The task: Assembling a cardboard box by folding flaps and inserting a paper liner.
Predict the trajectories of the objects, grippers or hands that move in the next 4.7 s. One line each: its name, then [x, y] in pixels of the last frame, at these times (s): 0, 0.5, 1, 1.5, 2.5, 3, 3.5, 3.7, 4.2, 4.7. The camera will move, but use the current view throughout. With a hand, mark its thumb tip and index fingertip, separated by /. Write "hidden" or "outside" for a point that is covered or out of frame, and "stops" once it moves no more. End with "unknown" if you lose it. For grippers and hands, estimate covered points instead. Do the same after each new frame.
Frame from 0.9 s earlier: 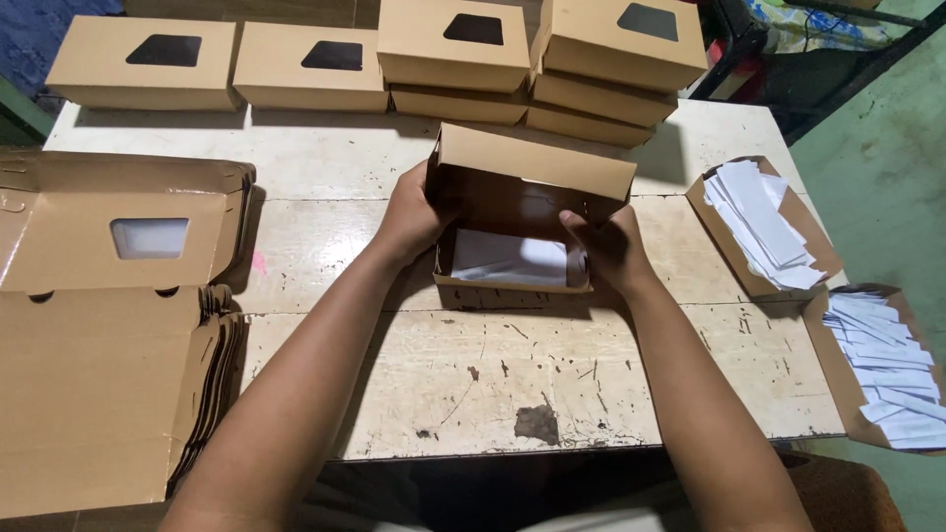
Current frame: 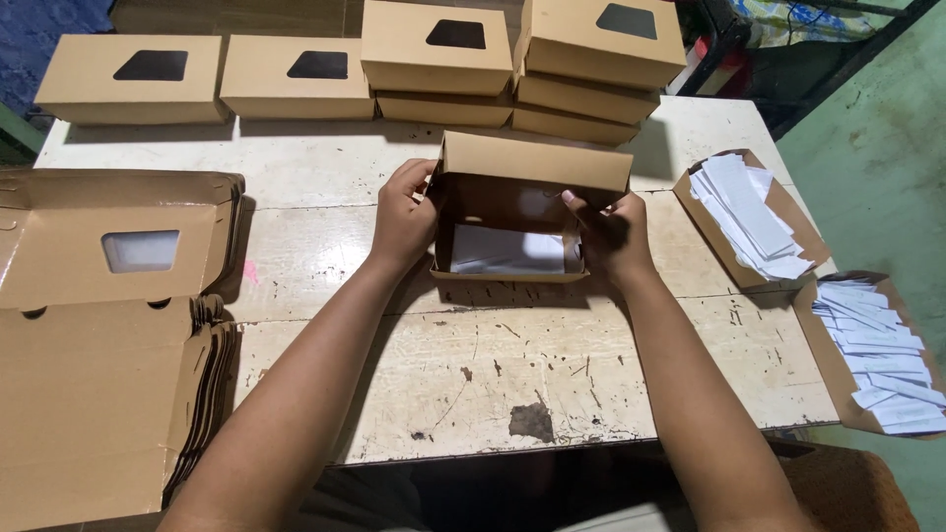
brown cardboard box with window lid: [520, 214] [504, 204] [507, 195] [503, 194] [534, 193] [540, 204] [545, 201] [546, 201] [540, 205] [540, 209]
left hand: [448, 171]/[456, 169] [450, 201]/[451, 142] [472, 227]/[458, 143] [480, 238]/[456, 140] [472, 220]/[464, 148] [469, 241]/[472, 169] [470, 240]/[474, 167] [469, 238]/[473, 165] [467, 226]/[477, 164] [473, 226]/[474, 154]
right hand: [565, 197]/[571, 195] [552, 249]/[566, 159] [570, 246]/[563, 162] [566, 250]/[559, 178] [539, 244]/[547, 179] [544, 256]/[541, 196] [504, 259]/[506, 194] [507, 253]/[504, 195] [499, 252]/[508, 209] [579, 201]/[608, 150]

